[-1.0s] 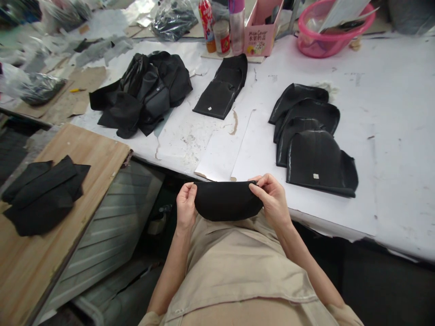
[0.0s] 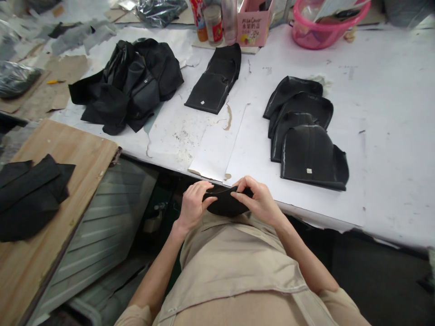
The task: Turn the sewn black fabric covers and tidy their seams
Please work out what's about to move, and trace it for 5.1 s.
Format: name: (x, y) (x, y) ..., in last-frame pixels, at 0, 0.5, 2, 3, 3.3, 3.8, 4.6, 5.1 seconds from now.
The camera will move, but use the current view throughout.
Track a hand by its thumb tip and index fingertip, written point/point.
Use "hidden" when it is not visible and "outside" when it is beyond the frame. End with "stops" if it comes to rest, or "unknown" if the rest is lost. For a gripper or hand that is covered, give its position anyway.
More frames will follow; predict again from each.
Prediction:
black fabric cover: (227, 201) (231, 206) (233, 210) (233, 209) (234, 209) (232, 210) (230, 210) (226, 203)
left hand: (218, 199)/(215, 191) (226, 185)/(225, 200) (233, 194)/(231, 198) (232, 193)/(231, 197) (230, 191)/(231, 197) (233, 196)/(231, 199) (234, 196)/(229, 201) (214, 187)/(212, 196)
right hand: (233, 194)/(241, 196) (231, 198)/(240, 195) (237, 194)/(238, 187) (236, 206)/(237, 195) (237, 194)/(239, 195) (237, 195)/(240, 196) (234, 196)/(237, 198) (240, 195)/(245, 198)

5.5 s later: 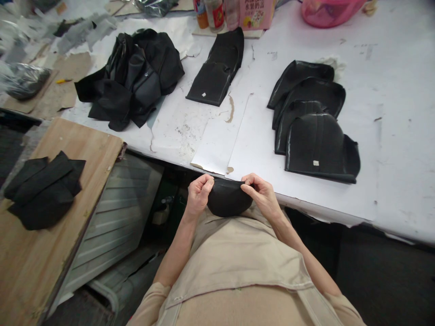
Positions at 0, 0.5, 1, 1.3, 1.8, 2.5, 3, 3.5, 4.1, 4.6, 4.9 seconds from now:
black fabric cover: (228, 197) (227, 198) (228, 198) (227, 197) (229, 193) (229, 198) (230, 200) (229, 206) stops
left hand: (212, 180)/(210, 190) (207, 179)/(206, 190) (204, 179)/(204, 189) (204, 179)/(204, 190) (229, 193)/(221, 191) (232, 186)/(226, 189) (232, 186)/(227, 191) (233, 187)/(226, 195) (233, 189)/(227, 193) stops
right hand: (242, 185)/(248, 190) (241, 186)/(249, 190) (245, 183)/(249, 189) (244, 181)/(249, 187) (224, 183)/(233, 187) (235, 192)/(240, 192) (237, 183)/(237, 193) (236, 183)/(239, 193) (235, 186)/(238, 196) (233, 191)/(241, 187) (236, 192)/(239, 185)

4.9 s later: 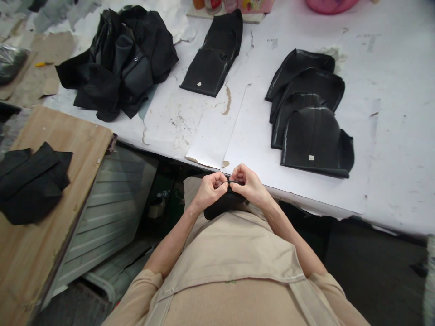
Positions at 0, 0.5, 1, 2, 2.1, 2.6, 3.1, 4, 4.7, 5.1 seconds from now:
black fabric cover: (224, 203) (223, 202) (223, 201) (220, 202) (220, 202) (219, 202) (218, 196) (220, 189) (225, 186) (227, 183)
left hand: (229, 185)/(224, 187) (227, 183)/(223, 186) (230, 184)/(225, 184) (231, 186)/(222, 189) (230, 186)/(223, 190) (225, 184)/(219, 191) (210, 176)/(202, 189) (192, 169)/(189, 182) (193, 167)/(194, 179) (232, 180)/(225, 178)
right hand: (231, 186)/(234, 179) (231, 190)/(230, 184) (231, 184)/(235, 185) (229, 182)/(236, 183) (229, 182)/(236, 184) (229, 181)/(234, 184) (227, 185)/(233, 184) (252, 177)/(257, 174) (260, 159)/(256, 174) (235, 163)/(244, 180)

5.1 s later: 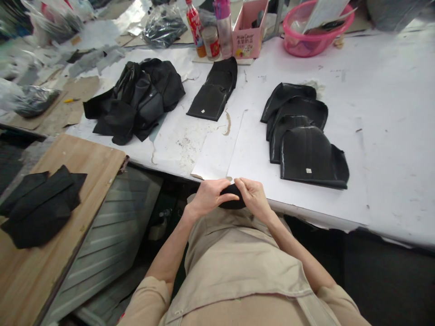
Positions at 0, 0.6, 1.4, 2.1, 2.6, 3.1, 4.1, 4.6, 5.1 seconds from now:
black fabric cover: (231, 197) (232, 188) (199, 188) (35, 209) stops
black fabric cover with white sticker: (312, 157) (312, 157) (310, 158) (308, 159) (310, 152) (265, 167) (224, 191) (233, 189) (240, 189)
left hand: (236, 194)/(228, 192) (205, 191)/(212, 190) (205, 200)/(210, 191) unknown
right hand: (237, 178)/(247, 193) (266, 170)/(261, 180) unknown

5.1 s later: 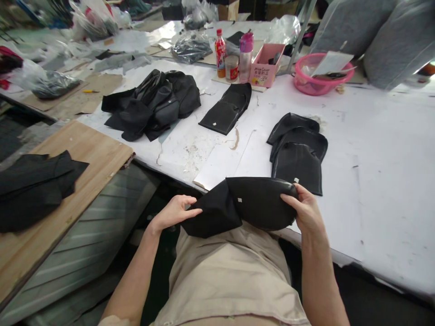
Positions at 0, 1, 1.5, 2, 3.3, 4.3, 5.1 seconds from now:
black fabric cover with white sticker: (245, 205) (237, 216) (231, 208) (229, 213) (232, 214) (238, 217) (236, 225)
left hand: (199, 206)/(191, 206) (209, 190)/(214, 194) (202, 192)/(200, 204) (201, 193)/(198, 203) (218, 199)/(214, 189) (243, 211)/(232, 210) (238, 204)/(233, 213)
right hand: (280, 195)/(285, 193) (255, 196)/(251, 194) (247, 209)/(256, 193) (255, 195)/(259, 199) (241, 201)/(246, 207) (236, 206)/(243, 207) (241, 215)/(243, 218)

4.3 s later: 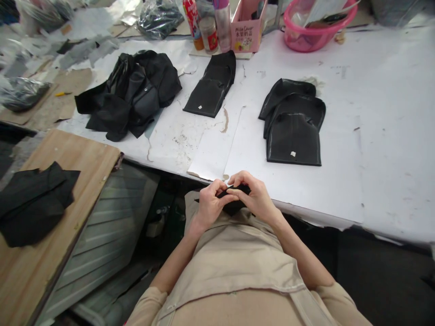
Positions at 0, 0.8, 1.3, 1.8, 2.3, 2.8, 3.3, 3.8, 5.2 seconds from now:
black fabric cover with white sticker: (232, 201) (232, 208) (232, 208) (237, 209) (236, 211) (236, 210) (236, 210) (234, 211) (223, 197)
left hand: (237, 194)/(227, 195) (231, 188)/(228, 197) (231, 192)/(229, 195) (235, 196)/(229, 199) (236, 195)/(231, 199) (233, 193)/(231, 197) (235, 194)/(232, 197) (237, 198)/(232, 196) (205, 185)/(202, 188)
right hand: (229, 190)/(235, 190) (235, 198)/(237, 201) (236, 199)/(238, 200) (238, 195)/(236, 189) (240, 195)/(240, 190) (238, 198)/(239, 195) (239, 193)/(241, 196) (241, 194)/(242, 199) (246, 187)/(251, 191)

